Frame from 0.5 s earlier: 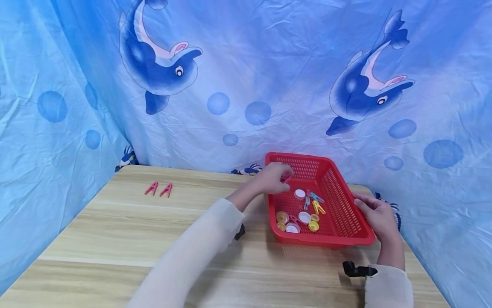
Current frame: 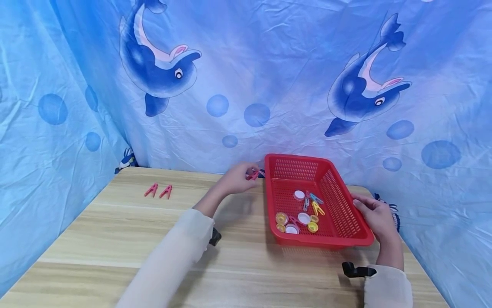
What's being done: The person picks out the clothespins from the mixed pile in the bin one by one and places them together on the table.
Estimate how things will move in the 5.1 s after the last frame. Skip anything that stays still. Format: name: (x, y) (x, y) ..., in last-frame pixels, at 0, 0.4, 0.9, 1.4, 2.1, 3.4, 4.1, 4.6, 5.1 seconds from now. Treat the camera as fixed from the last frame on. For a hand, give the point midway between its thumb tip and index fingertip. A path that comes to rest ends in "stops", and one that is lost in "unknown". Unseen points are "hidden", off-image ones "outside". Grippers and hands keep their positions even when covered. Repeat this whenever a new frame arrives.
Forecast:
pink clothespin: (253, 175) (230, 176) (211, 179) (195, 178) (177, 186) (180, 192) stops
left hand: (254, 178) (229, 178) (209, 180) (191, 178) (175, 186) (178, 197) (179, 190) (197, 186) (225, 183)

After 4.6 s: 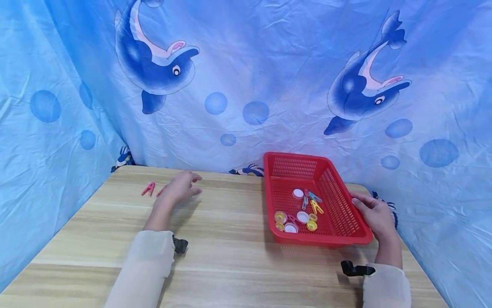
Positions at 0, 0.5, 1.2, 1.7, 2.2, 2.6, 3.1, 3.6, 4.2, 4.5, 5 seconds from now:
left hand: (195, 185) (224, 182) (259, 183) (283, 196) (292, 215) (295, 222) (293, 225) (294, 222) stops

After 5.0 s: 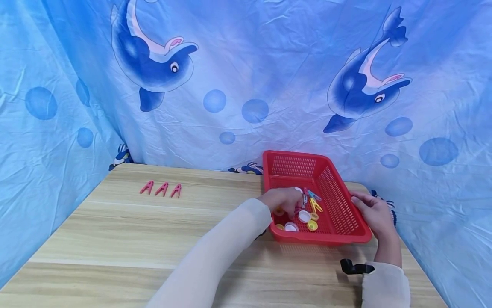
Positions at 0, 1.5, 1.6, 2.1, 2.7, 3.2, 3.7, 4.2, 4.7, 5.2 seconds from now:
pink clothespin: (297, 210) (303, 193) (303, 190) (292, 184) (268, 177) (240, 175) (216, 177) (200, 181) (193, 185) (190, 188)
left hand: (294, 217) (301, 200) (301, 198) (292, 190) (266, 182) (238, 181) (213, 181) (198, 187) (189, 192) (188, 195)

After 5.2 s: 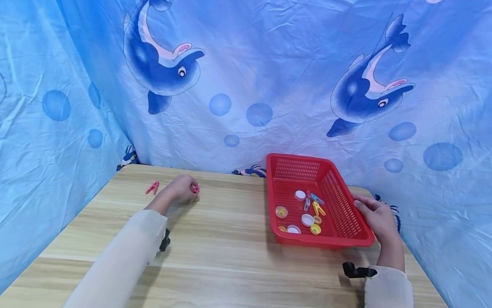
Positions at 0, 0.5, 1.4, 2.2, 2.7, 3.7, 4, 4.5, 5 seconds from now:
left hand: (192, 196) (193, 193) (210, 180) (259, 173) (289, 181) (314, 213) (314, 214) (314, 217) (314, 218)

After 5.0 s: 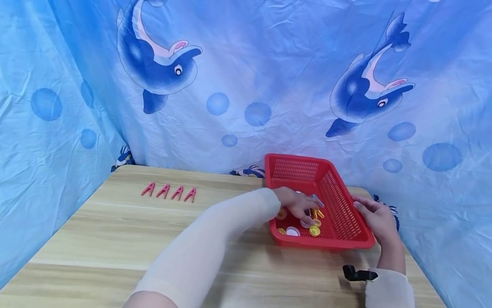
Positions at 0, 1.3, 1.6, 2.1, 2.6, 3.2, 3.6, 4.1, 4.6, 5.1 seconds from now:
light blue clothespin: (317, 200) (317, 200) (317, 200) (317, 200) (314, 202) (306, 207) (305, 208) (304, 209) (308, 211) (309, 209)
left hand: (313, 220) (305, 225) (303, 221) (311, 220) (309, 221) (301, 225) (301, 223) (302, 219) (307, 222) (308, 218)

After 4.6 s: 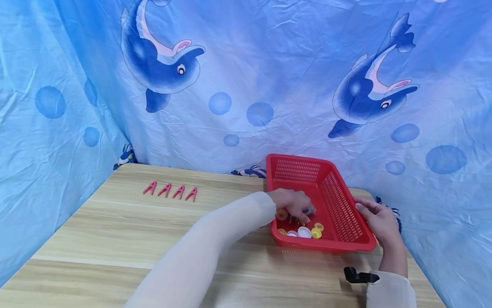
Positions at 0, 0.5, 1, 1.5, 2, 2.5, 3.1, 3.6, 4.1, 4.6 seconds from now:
light blue clothespin: (309, 211) (310, 210) (310, 211) (313, 207) (315, 198) (301, 184) (264, 184) (220, 187) (187, 193) (163, 198)
left hand: (308, 223) (310, 219) (308, 220) (313, 214) (315, 203) (299, 189) (261, 187) (218, 189) (183, 194) (160, 198)

